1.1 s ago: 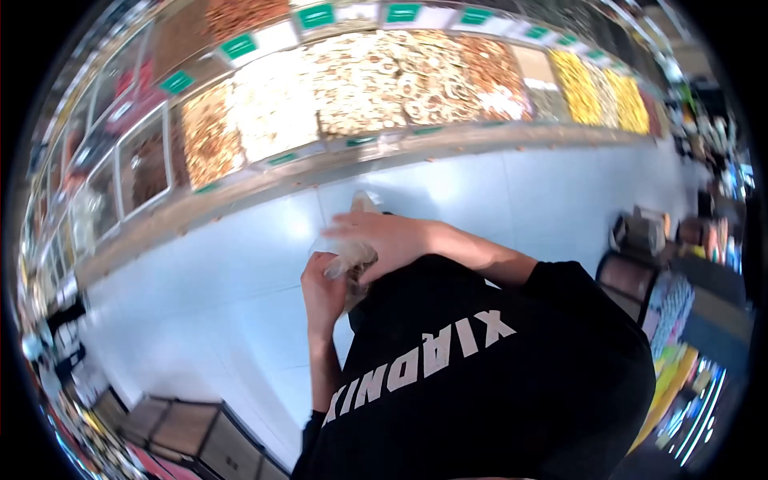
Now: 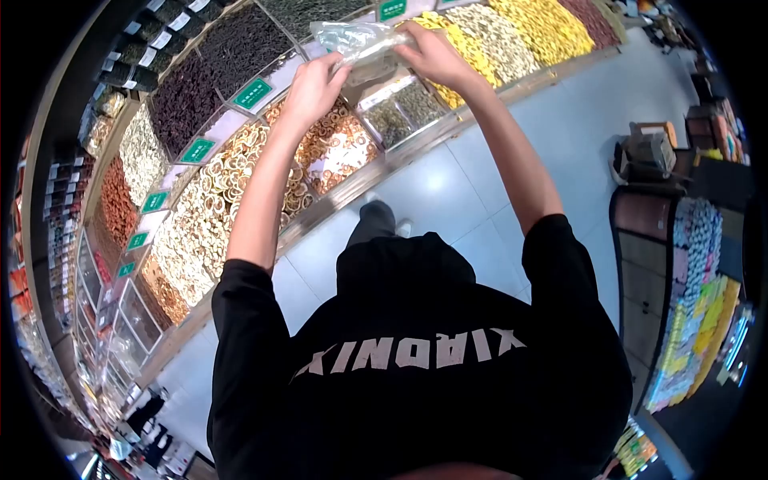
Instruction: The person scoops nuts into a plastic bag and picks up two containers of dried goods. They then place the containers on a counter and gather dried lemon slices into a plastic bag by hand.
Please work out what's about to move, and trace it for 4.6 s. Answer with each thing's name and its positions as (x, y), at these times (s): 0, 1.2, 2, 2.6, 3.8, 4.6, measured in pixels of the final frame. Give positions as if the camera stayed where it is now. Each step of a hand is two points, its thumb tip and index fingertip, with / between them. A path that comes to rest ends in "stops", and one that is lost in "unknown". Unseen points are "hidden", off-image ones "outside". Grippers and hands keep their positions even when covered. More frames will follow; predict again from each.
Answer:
left hand: (347, 71)/(343, 65) (457, 79)/(450, 78) (430, 213)/(397, 202) (331, 273)/(293, 266) (189, 382)/(178, 373) (167, 384)/(167, 378)
right hand: (401, 49)/(406, 36) (442, 78)/(438, 72) (388, 224)/(388, 262) (283, 233)/(278, 269) (192, 382)/(207, 403) (132, 356)/(137, 362)

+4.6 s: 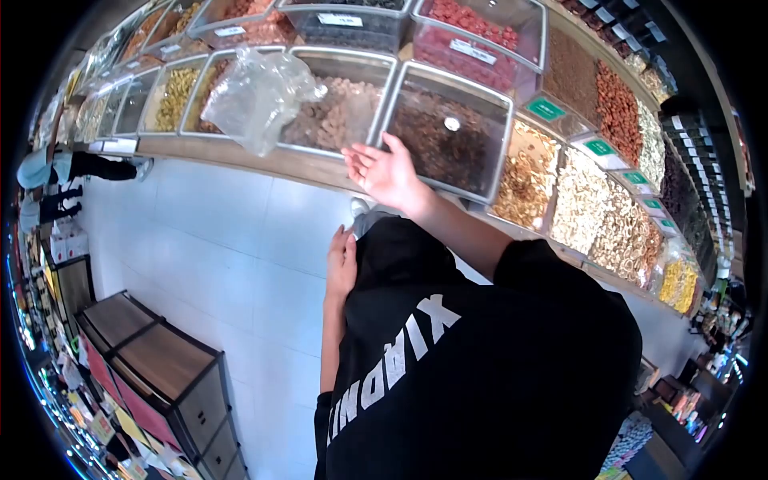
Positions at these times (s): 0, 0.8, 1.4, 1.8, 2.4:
empty clear plastic bag: (258, 97) (274, 126) (267, 115) (259, 132) (212, 99)
left hand: (355, 239)/(350, 227) (192, 148)/(216, 134) (187, 126)/(205, 123) (180, 99)/(190, 96) (222, 80)/(222, 94)
right hand: (383, 135)/(352, 147) (286, 122)/(288, 114) (309, 84)/(311, 85) (346, 143)/(358, 157) (377, 160)/(390, 166)

